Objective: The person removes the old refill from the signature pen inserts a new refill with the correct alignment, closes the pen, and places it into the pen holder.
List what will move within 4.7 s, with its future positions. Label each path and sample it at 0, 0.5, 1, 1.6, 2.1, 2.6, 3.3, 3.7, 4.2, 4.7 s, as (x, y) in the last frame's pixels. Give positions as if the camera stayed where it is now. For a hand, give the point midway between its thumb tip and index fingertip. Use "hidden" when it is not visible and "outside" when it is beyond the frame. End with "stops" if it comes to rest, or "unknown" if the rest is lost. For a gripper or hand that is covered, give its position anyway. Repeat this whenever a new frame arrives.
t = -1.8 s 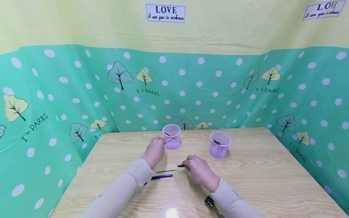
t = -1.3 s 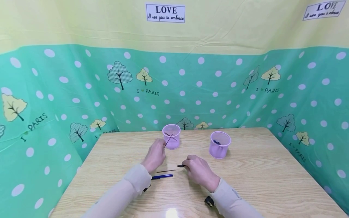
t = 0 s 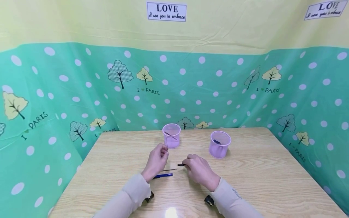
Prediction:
thin pen refill: (167, 146) (166, 148) (167, 150) (167, 153) (167, 155) (167, 156) (166, 158) (168, 158) (169, 159) (171, 160)
left hand: (166, 153) (167, 153) (168, 154) (167, 156) (167, 157) (167, 158) (167, 159) (169, 159) (172, 161) (173, 162)

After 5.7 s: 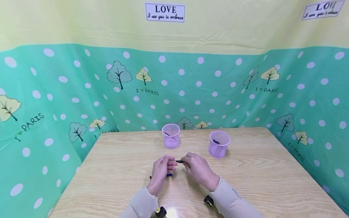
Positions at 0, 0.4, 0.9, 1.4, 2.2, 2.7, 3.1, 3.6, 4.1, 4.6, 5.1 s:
left hand: (169, 158) (170, 158) (172, 158) (173, 158) (166, 157) (161, 159) (159, 162) (160, 169) (163, 174) stops

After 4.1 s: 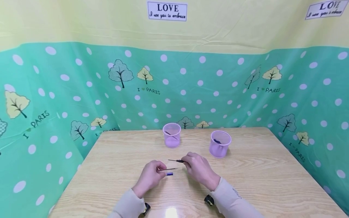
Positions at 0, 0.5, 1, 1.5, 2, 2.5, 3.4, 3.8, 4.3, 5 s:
blue pen barrel: (169, 174) (169, 174) (164, 175) (163, 174) (164, 177) (165, 177) (161, 171) (158, 168) stops
left hand: (163, 173) (164, 175) (162, 175) (162, 177) (162, 179) (161, 179) (156, 174) (155, 171) (154, 170) (155, 168)

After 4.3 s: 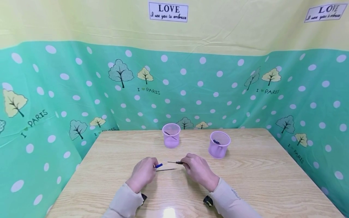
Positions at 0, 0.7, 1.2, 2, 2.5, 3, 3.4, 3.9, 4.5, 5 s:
blue pen barrel: (158, 166) (160, 165) (161, 165) (163, 166) (167, 166) (169, 166) (171, 166) stops
left hand: (153, 170) (155, 168) (155, 168) (159, 167) (162, 168) (164, 168) (166, 168) stops

